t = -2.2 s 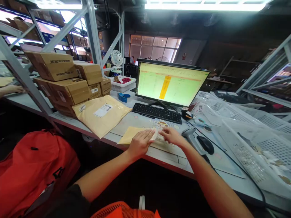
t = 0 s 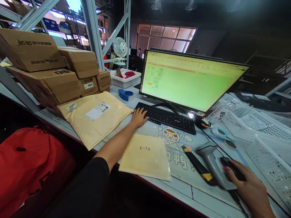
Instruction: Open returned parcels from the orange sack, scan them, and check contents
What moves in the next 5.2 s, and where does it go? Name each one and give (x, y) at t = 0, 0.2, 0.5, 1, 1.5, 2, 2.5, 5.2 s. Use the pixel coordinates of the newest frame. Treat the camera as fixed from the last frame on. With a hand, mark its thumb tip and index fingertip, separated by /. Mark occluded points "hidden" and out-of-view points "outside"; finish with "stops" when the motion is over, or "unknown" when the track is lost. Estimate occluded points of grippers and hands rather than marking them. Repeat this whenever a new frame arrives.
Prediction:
small yellow padded envelope: (145, 156) (145, 156) (145, 156) (145, 156) (145, 156) (145, 156) (145, 156) (151, 164)

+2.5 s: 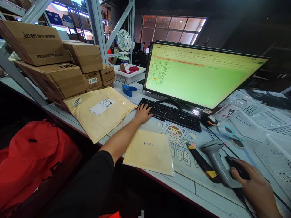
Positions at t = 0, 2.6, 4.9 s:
small yellow padded envelope: (149, 151) (155, 160) hidden
black computer mouse: (237, 168) outside outside
left hand: (152, 114)/(151, 108) (127, 172)/(138, 165) unknown

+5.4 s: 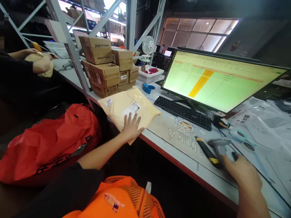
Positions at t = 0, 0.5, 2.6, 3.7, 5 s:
black and yellow utility knife: (208, 153) (208, 153) (203, 145) (187, 133) (203, 154)
large yellow padded mailer: (130, 111) (145, 119) (142, 109) (161, 136) (158, 135)
gray barcode scanner: (221, 151) (235, 141) (224, 148) stops
left hand: (144, 128)/(140, 116) (152, 150)/(161, 140) (132, 108)/(133, 103) (154, 122)/(152, 124) (161, 111)/(157, 114)
right hand: (220, 150)/(225, 150) (224, 143)/(227, 148) (200, 144)/(203, 138) (191, 138)/(190, 132) (152, 141)/(155, 145)

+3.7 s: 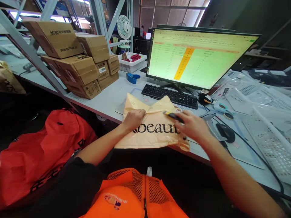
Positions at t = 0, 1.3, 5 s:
black and yellow utility knife: (176, 117) (193, 133) (193, 133)
left hand: (143, 113)/(142, 116) (148, 101)/(145, 104) (167, 136)/(165, 121)
right hand: (180, 121)/(178, 116) (143, 132)/(147, 135) (204, 120)/(209, 122)

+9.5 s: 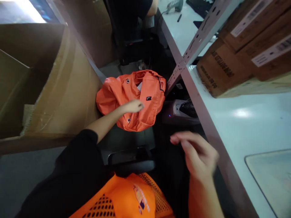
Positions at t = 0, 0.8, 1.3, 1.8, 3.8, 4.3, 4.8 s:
orange sack: (133, 100) (139, 99) (139, 99) (138, 103) (130, 113) stops
bunch of gray and black plastic parcels: hidden (145, 105) (151, 109) hidden outside outside (284, 125)
right hand: (181, 142)/(176, 140) (149, 112)/(159, 106) (156, 110)/(164, 106) (154, 114)/(160, 109) outside outside outside

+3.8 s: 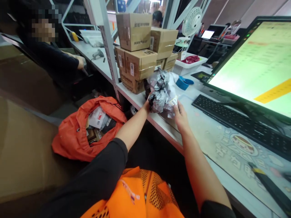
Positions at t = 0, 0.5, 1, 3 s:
bunch of gray and black plastic parcels: (162, 91) (166, 85) (164, 91) (164, 100)
white mailer with red print: (98, 117) (98, 117) (98, 117) (94, 105)
right hand: (175, 103)/(175, 99) (167, 103)/(179, 90) (171, 95)/(174, 89) unknown

